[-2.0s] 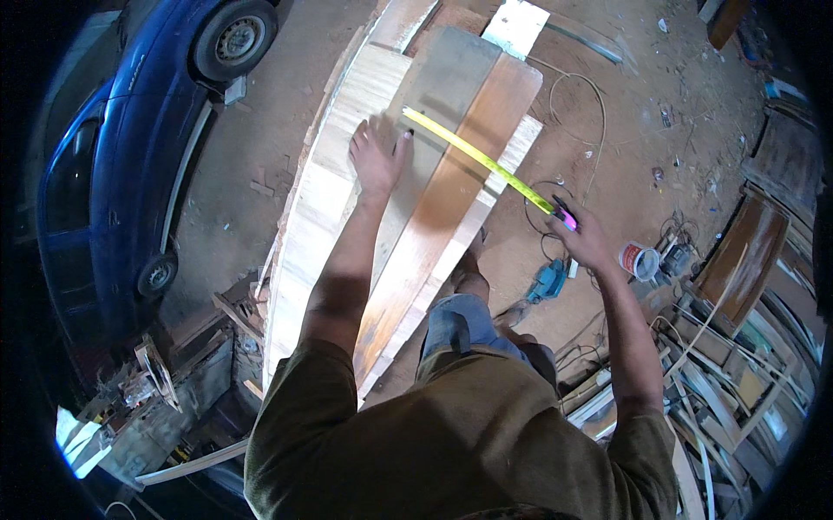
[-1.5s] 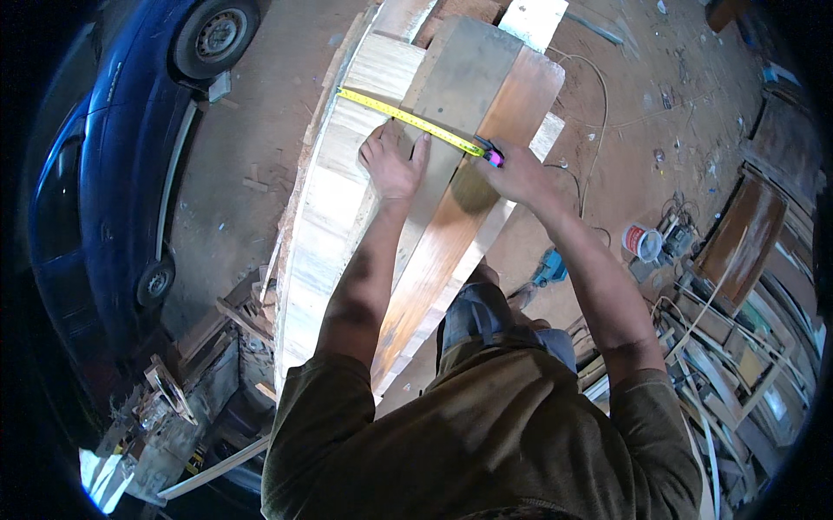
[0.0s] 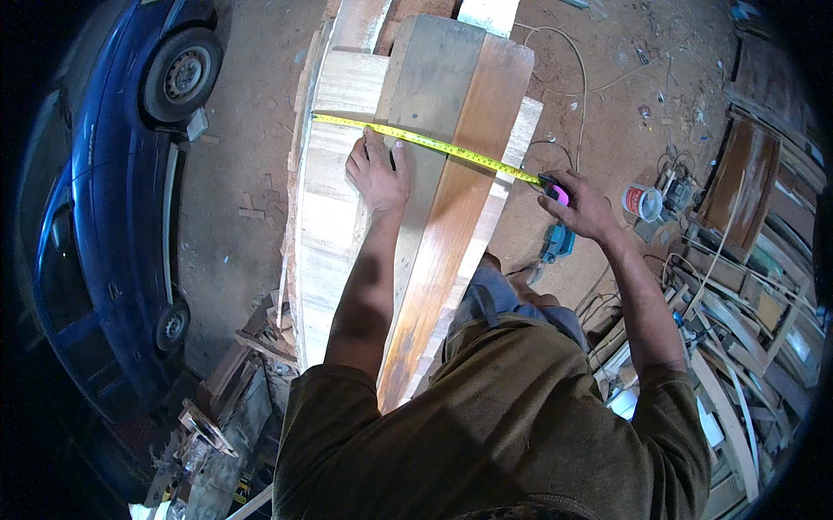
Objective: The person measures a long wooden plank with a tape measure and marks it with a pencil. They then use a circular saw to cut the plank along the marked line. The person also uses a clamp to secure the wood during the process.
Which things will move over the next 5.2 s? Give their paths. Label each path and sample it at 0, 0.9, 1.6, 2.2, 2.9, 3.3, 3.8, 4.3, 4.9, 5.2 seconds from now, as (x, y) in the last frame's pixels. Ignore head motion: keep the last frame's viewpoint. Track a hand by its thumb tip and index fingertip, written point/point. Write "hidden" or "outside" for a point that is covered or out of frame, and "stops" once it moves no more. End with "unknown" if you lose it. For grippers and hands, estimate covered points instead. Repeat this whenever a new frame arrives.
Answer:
teal and pink tape measure: (554, 192) (549, 188) (550, 182) (584, 163) (536, 74) (532, 95) (525, 101) (521, 103) (526, 106) (541, 100)
black marking pencil: (551, 179) (544, 175) (544, 171) (585, 149) (535, 52) (530, 72) (524, 79) (518, 79) (525, 81) (539, 84)
left hand: (401, 146)/(366, 129) (403, 144)/(366, 128) (405, 146)/(363, 130) (448, 168)/(377, 131) (444, 174)/(378, 142) (437, 197)/(374, 166) stops
right hand: (544, 201)/(549, 177) (540, 197)/(543, 175) (540, 190)/(544, 174) (570, 164)/(570, 148) (519, 64)/(519, 59) (517, 84)/(517, 83) (512, 95)/(514, 84) (509, 100)/(510, 77) (514, 98)/(512, 88) (522, 103)/(525, 85)

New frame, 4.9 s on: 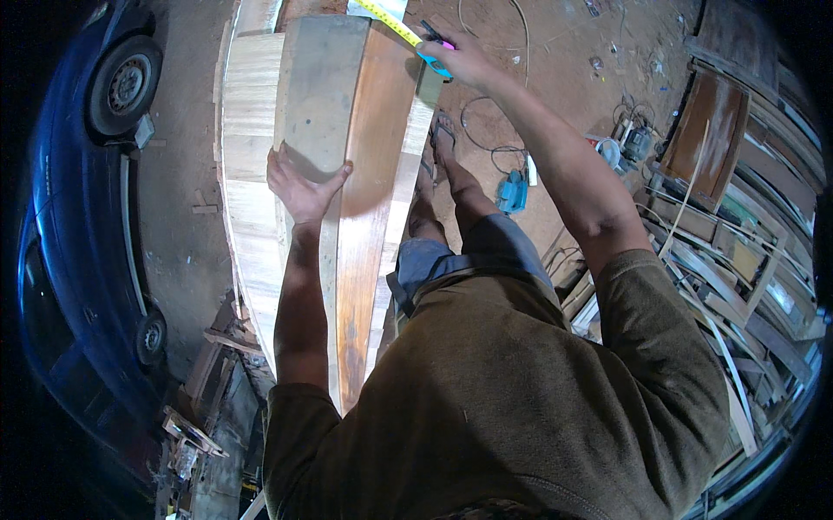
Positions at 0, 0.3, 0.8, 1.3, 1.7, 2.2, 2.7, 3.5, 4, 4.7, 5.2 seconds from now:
teal and pink tape measure: (436, 56) (449, 47) (455, 108) (499, 108) (497, 107) (501, 111) (498, 112) (493, 116) (489, 118) (437, 96) (435, 94)
black marking pencil: (432, 31) (446, 31) (447, 95) (488, 97) (488, 93) (491, 98) (487, 98) (484, 106) (502, 86) (474, 85) (471, 82)
left hand: (347, 168)/(281, 146) (346, 163)/(283, 145) (285, 85)/(301, 95) (227, 82)/(222, 84) (227, 84)/(223, 82) (229, 82)/(226, 87) (228, 84)/(226, 90) (225, 83)/(226, 88) (340, 129)/(290, 103) (349, 131)/(300, 103) (349, 131)/(301, 101)
right hand: (418, 50)/(421, 41) (426, 53)/(432, 35) (444, 120)/(441, 95) (487, 115)/(487, 96) (487, 114)/(487, 95) (490, 120)/(488, 101) (486, 118)/(487, 99) (480, 123)/(483, 102) (493, 93)/(480, 95) (453, 82)/(447, 85) (447, 82)/(444, 88)

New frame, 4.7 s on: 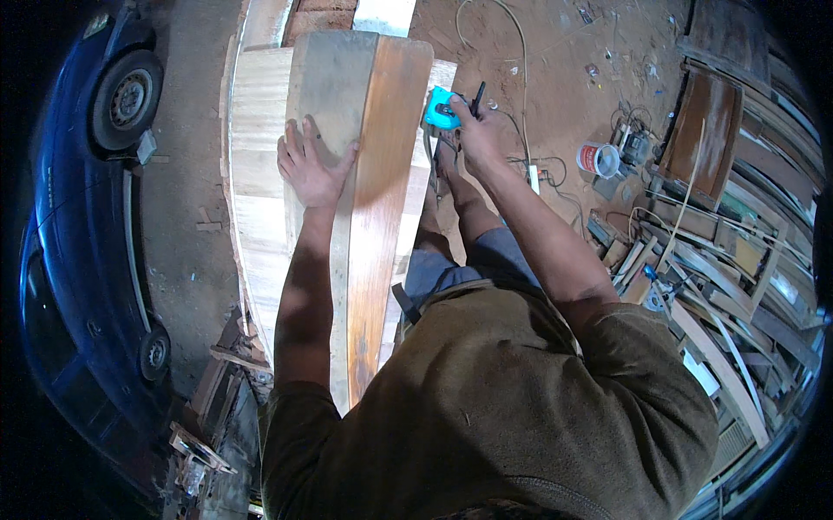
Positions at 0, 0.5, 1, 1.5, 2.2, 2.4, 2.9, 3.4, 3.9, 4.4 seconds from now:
teal and pink tape measure: (442, 109) (439, 108) (441, 105) (434, 103) (432, 106) (467, 123) (469, 292) (465, 395) (456, 408) (426, 449)
black marking pencil: (478, 97) (474, 95) (477, 92) (469, 88) (465, 90) (499, 117) (472, 267) (459, 391) (451, 406) (420, 442)
left hand: (357, 146)/(308, 118) (357, 146)/(308, 117) (356, 145)/(306, 116) (354, 144)/(305, 116) (354, 141)/(305, 115) (357, 140)/(306, 112) (429, 276)/(434, 272) (439, 395)/(441, 390) (391, 435)/(393, 426) (399, 448)/(404, 443)
right hand: (458, 95)/(451, 98) (451, 95)/(448, 102) (453, 92)/(450, 96) (446, 92)/(447, 98) (441, 97)/(444, 100) (479, 112)/(469, 116) (459, 296)/(465, 278) (462, 403)/(453, 389) (456, 413)/(450, 403) (422, 447)/(420, 440)

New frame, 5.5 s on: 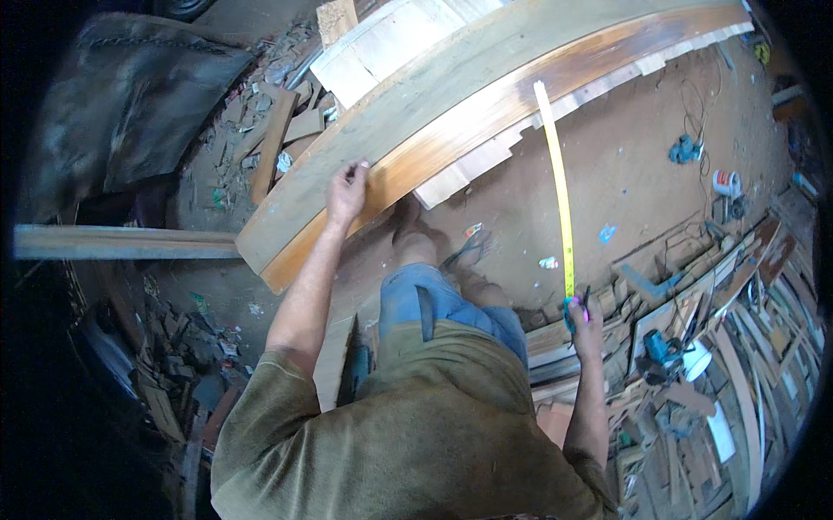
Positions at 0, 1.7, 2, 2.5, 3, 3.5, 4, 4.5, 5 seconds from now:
teal and pink tape measure: (575, 312) (432, 212) (438, 214) (454, 225) (408, 228) (398, 224) (394, 220) stops
black marking pencil: (584, 298) hidden hidden (477, 214) (411, 218) (405, 219) stops
long grey and orange wooden plank: (540, 58) (540, 58) (540, 58) (540, 58) (470, 88) (455, 91) stops
left hand: (366, 166)/(364, 166) (343, 99)/(343, 108) (337, 101)/(341, 107) (343, 116)/(345, 110) (341, 115)/(342, 98) (342, 112)/(345, 96) stops
right hand: (571, 304)/(573, 297) (423, 217)/(434, 200) (425, 212)/(437, 198) (457, 216)/(460, 206) (395, 225)/(407, 215) (387, 217)/(401, 210) (385, 212)/(396, 206) (378, 213)/(388, 207) (381, 212)/(387, 206)

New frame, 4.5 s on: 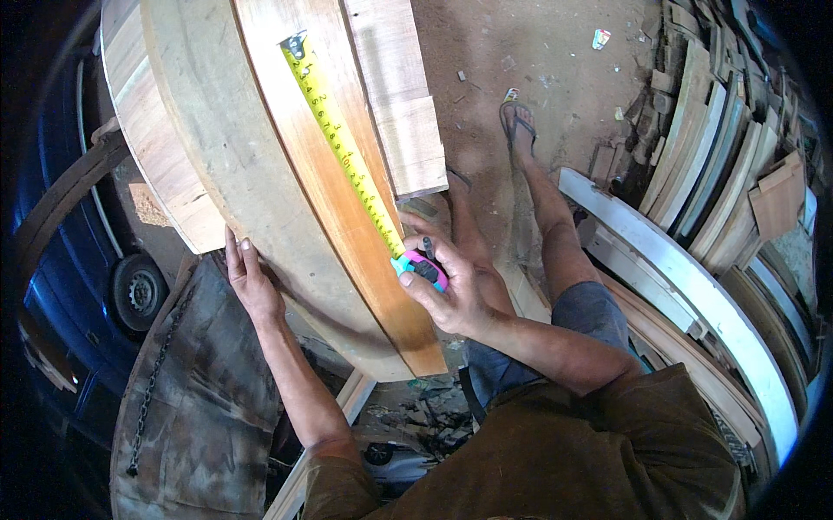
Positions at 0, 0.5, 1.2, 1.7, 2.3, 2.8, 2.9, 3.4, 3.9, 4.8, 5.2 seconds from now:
teal and pink tape measure: (420, 270) (420, 270) (420, 269) (418, 272) (417, 271) (423, 264) (428, 260) (429, 279) (507, 199) (502, 193) (499, 197)
black marking pencil: (428, 247) (429, 247) (430, 248) (428, 249) (428, 247) (432, 240) (436, 234) (409, 270) (492, 183) (473, 188) (469, 195)
long grey and orange wooden plank: (254, 71) (256, 74) (259, 84) (264, 95) (269, 100) (269, 97) (264, 87) (167, 15) stops
left hand: (245, 242)/(232, 224) (246, 243)/(231, 226) (247, 241)/(233, 223) (248, 238)/(237, 222) (249, 238)/(237, 221) (250, 236)/(237, 219) (251, 236)/(237, 219) (326, 259)/(343, 243) (197, 238)/(206, 229) (203, 238)/(207, 227) (204, 238)/(206, 227)
right hand: (401, 279)/(403, 253) (401, 278)/(400, 255) (401, 278)/(402, 253) (400, 279)/(402, 247) (397, 278)/(401, 251) (403, 270)/(404, 243) (409, 266)/(410, 241) (418, 305)/(410, 262) (501, 216)/(491, 181) (491, 209)/(481, 175) (490, 212)/(479, 178)

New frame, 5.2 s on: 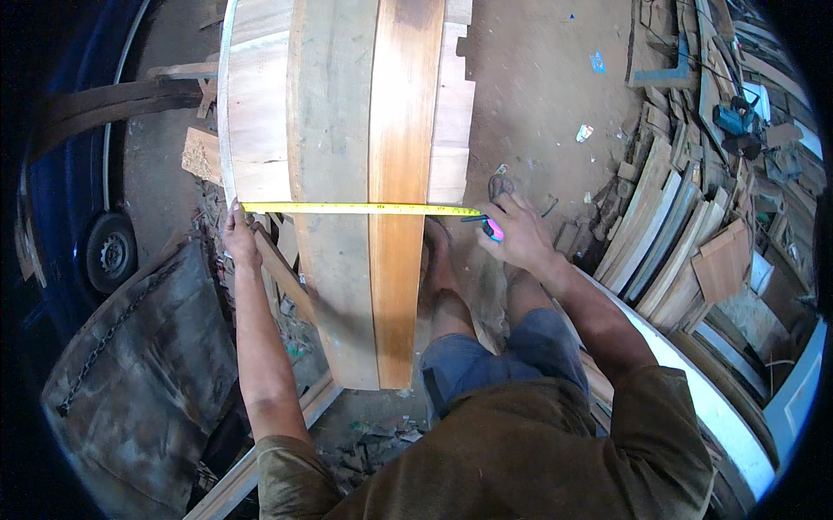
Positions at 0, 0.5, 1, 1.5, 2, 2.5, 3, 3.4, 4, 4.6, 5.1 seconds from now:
teal and pink tape measure: (491, 227) (489, 237) (444, 257) (439, 244) (439, 243) (437, 247) (437, 246) (438, 244) (440, 245) (469, 276) (555, 230)
black marking pencil: (474, 220) (473, 229) (437, 246) (435, 230) (436, 231) (434, 233) (432, 233) (434, 233) (437, 232) (462, 263) (544, 220)
long grey and orange wooden plank: (376, 39) (376, 39) (375, 76) (373, 87) (373, 89) (373, 86) (371, 85) (368, 90) (371, 97) (374, 52) (374, 52)
left hand: (238, 205)/(241, 197) (228, 210)/(230, 201) (284, 218)/(296, 229) (289, 207)/(302, 208) (288, 206)/(300, 207) (288, 207)/(301, 211) (286, 207)/(300, 214) (288, 208)/(298, 209) (290, 206)/(301, 208) (378, 252)/(390, 249) (254, 209)/(250, 205)
right hand: (485, 234)/(483, 209) (481, 242)/(479, 217) (432, 265)/(435, 243) (424, 246)/(428, 227) (423, 249)/(426, 228) (423, 251)/(426, 232) (423, 252)/(424, 232) (422, 251)/(424, 233) (423, 251)/(426, 232) (455, 285)/(455, 263) (544, 241)/(538, 215)

